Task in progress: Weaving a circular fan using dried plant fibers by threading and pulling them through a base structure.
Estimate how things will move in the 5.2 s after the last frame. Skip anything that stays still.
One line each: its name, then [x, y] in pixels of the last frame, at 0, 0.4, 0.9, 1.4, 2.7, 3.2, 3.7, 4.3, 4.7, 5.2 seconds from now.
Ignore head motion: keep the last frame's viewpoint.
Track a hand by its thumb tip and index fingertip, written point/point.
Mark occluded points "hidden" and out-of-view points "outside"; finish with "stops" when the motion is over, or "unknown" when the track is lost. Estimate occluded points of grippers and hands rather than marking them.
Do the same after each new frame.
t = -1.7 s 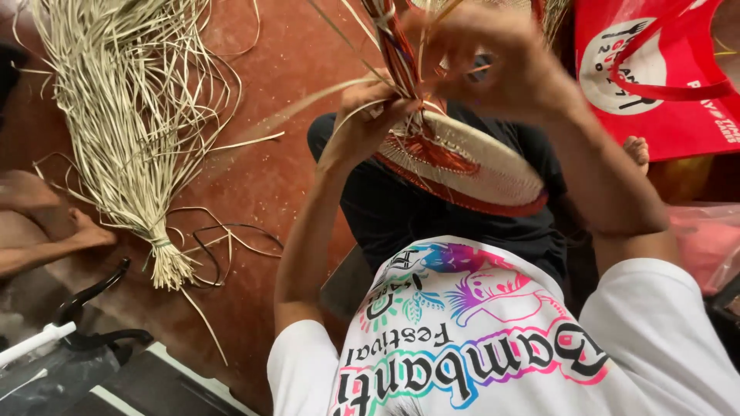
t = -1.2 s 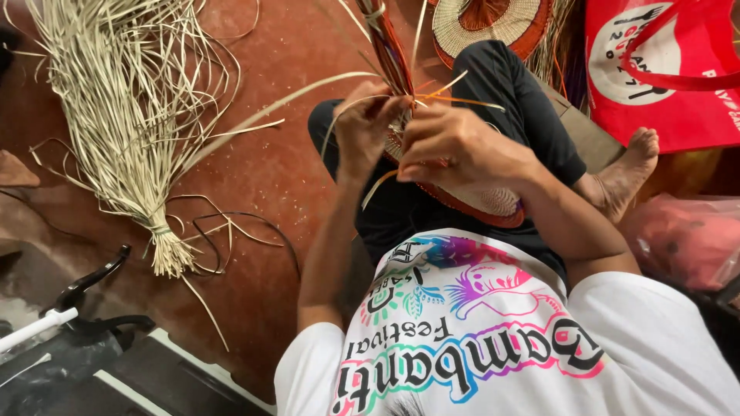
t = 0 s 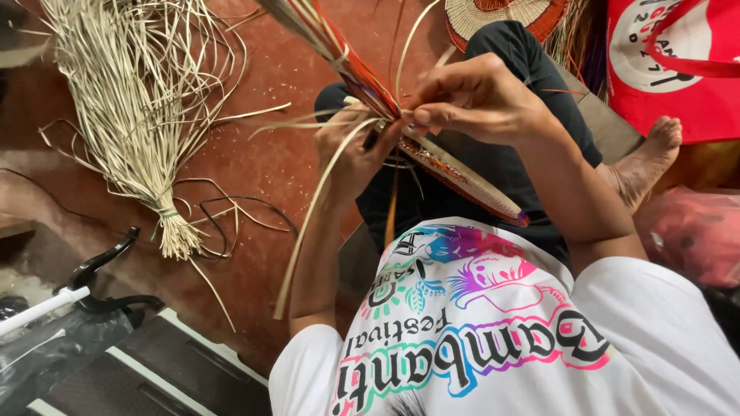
round woven fan with fiber handle: [445, 165] [433, 165] [432, 166] [425, 161] [414, 155] [415, 160] [419, 159] [417, 162] [422, 154] [462, 139]
left hand: [408, 120]/[395, 114] [375, 112]/[376, 118] [370, 107]/[373, 108] [369, 98]/[365, 106] [379, 98]/[376, 92] [388, 92]/[385, 86] [402, 102]/[388, 91] [400, 91]/[383, 100] [413, 103]/[389, 96] [417, 83]/[407, 76]
right hand: [422, 123]/[410, 115] [388, 86]/[372, 69] [381, 80]/[386, 81] [389, 106]/[386, 93] [414, 102]/[410, 89] [401, 150]/[391, 145] [419, 107]/[403, 102] [404, 151]/[414, 150] [426, 86]/[434, 83] [446, 77]/outside

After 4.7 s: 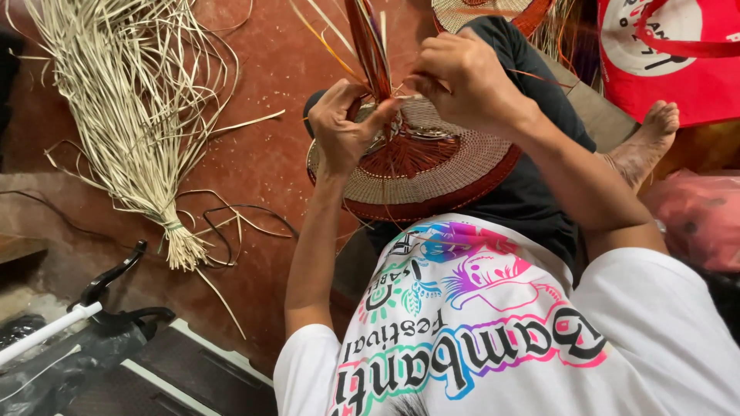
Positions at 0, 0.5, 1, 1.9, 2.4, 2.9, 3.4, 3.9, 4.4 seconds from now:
round woven fan with fiber handle: [410, 153] [449, 136] [441, 165] [383, 148] [374, 140] [378, 158] [389, 162] stops
left hand: [399, 102]/[375, 97] [400, 82]/[391, 75] [374, 85]/[370, 84] [325, 92]/[326, 75] [337, 105]/[345, 89] [348, 118]/[356, 90] [370, 106]/[378, 91] [370, 100]/[371, 80] [366, 117]/[373, 96]
right hand: [411, 84]/[418, 81] [426, 75]/outside [372, 168]/[377, 154] [372, 127]/[372, 125] [346, 186]/[348, 178] [372, 122]/[376, 118] [373, 81]/[369, 84] [386, 125]/[382, 126] [398, 128]/[386, 119]

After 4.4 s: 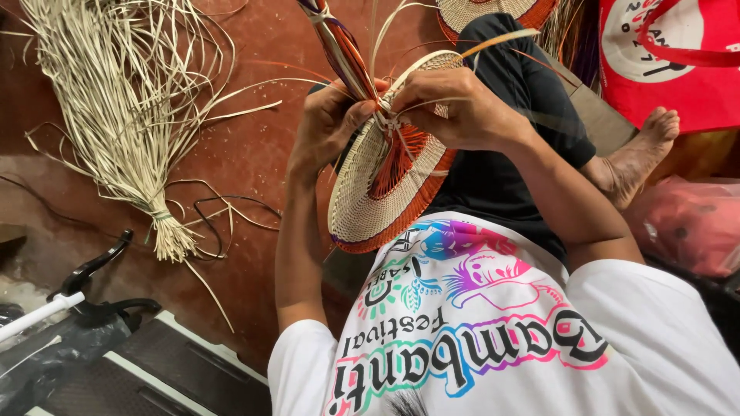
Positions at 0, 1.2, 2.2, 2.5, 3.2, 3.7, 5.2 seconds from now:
round woven fan with fiber handle: [395, 153] [399, 159] [396, 156] [411, 153] [409, 151] [446, 141] [426, 156]
left hand: [375, 110]/[382, 89] [382, 111]/[388, 99] [368, 114]/[375, 91] [376, 92]/[376, 91] [380, 88]/[371, 95] [414, 74]/[402, 66] [383, 98]/[365, 111]
right hand: [407, 123]/[396, 113] [376, 80]/[381, 78] [405, 87]/[392, 75] [408, 111]/[401, 91] [400, 116]/[401, 84] [433, 104]/[430, 74] [399, 93]/[389, 68]

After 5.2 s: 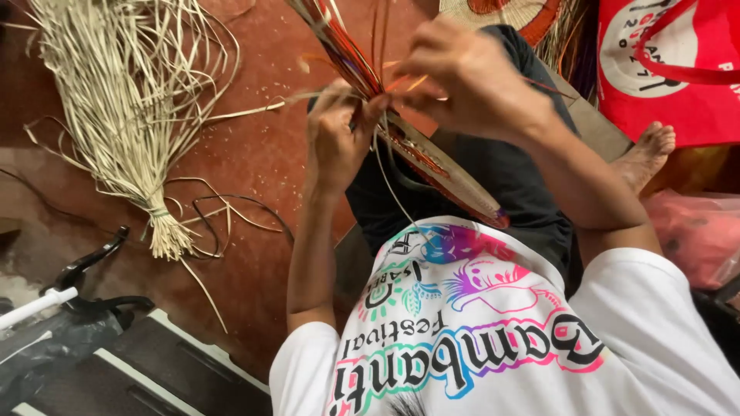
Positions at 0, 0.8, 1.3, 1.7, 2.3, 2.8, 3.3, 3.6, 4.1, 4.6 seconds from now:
round woven fan with fiber handle: [430, 159] [419, 156] [392, 166] [400, 165] [403, 165] [396, 161] [405, 162] [399, 160] [412, 156] [416, 156]
left hand: [391, 102]/[372, 115] [375, 89]/[378, 86] [352, 95]/[366, 75] [370, 92]/[383, 88] [387, 83]/[392, 80] [378, 81]/[385, 66] [395, 102]/[380, 102] [362, 111]/[376, 97] [386, 95]/[376, 92] [388, 100]/[385, 95]
right hand: [405, 99]/[397, 74] [419, 78]/[395, 95] [390, 79]/[367, 43] [387, 90]/[379, 84] [376, 66]/[369, 53] [386, 120]/[386, 88] [400, 99]/[383, 88] [399, 83]/[399, 66] [402, 113]/[395, 94] [399, 85]/[396, 85]

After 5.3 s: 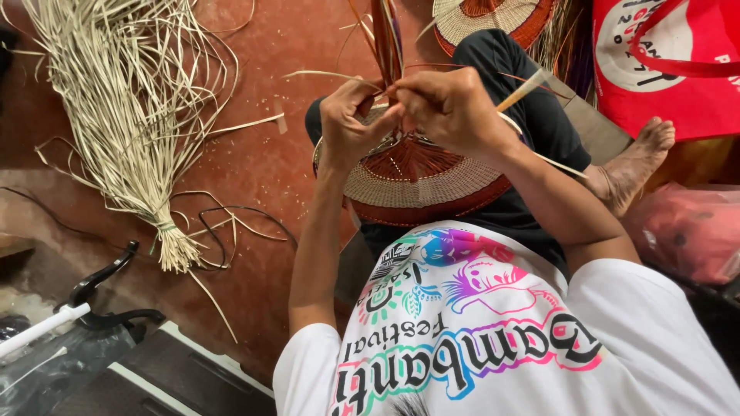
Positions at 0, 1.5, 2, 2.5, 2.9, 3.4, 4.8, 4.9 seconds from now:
round woven fan with fiber handle: [414, 159] [442, 150] [429, 152] [430, 151] [433, 157] [420, 164] [432, 162] [430, 162]
left hand: [401, 108]/[389, 86] [402, 86]/[401, 77] [382, 94]/[375, 93] [384, 93]/[378, 101] [391, 101]/[382, 87] [368, 103]/[367, 98] [370, 94]/[368, 109] [370, 96]/[368, 111]
right hand: [402, 100]/[389, 97] outside [387, 99]/[373, 56] [398, 105]/[393, 100] [405, 115]/[415, 101] [414, 88]/[367, 95] [379, 86]/[374, 76] [380, 85]/[376, 77]

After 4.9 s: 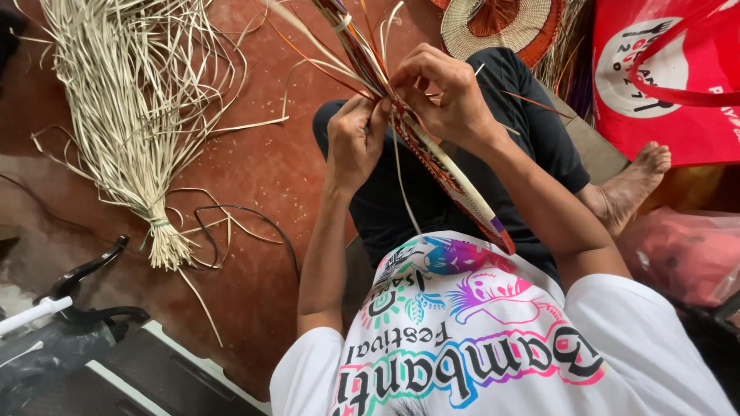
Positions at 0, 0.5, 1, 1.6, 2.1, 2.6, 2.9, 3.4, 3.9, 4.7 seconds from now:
left hand: [389, 103]/[384, 117] [394, 102]/[392, 111] [395, 104]/[396, 102] [392, 102]/[388, 121] [395, 100]/[397, 104] [389, 97]/[383, 117] [388, 99]/[389, 109] [388, 102]/[381, 124] [391, 101]/[380, 128] [385, 101]/[375, 129]
right hand: [399, 93]/[396, 85] [383, 75]/[392, 68] [380, 68]/[389, 64] [403, 98]/[405, 89] [398, 90]/[396, 81] [395, 91]/[398, 82] [392, 96]/[391, 85] [391, 99]/[403, 91] [393, 103]/[402, 93] [402, 132]/[407, 128]

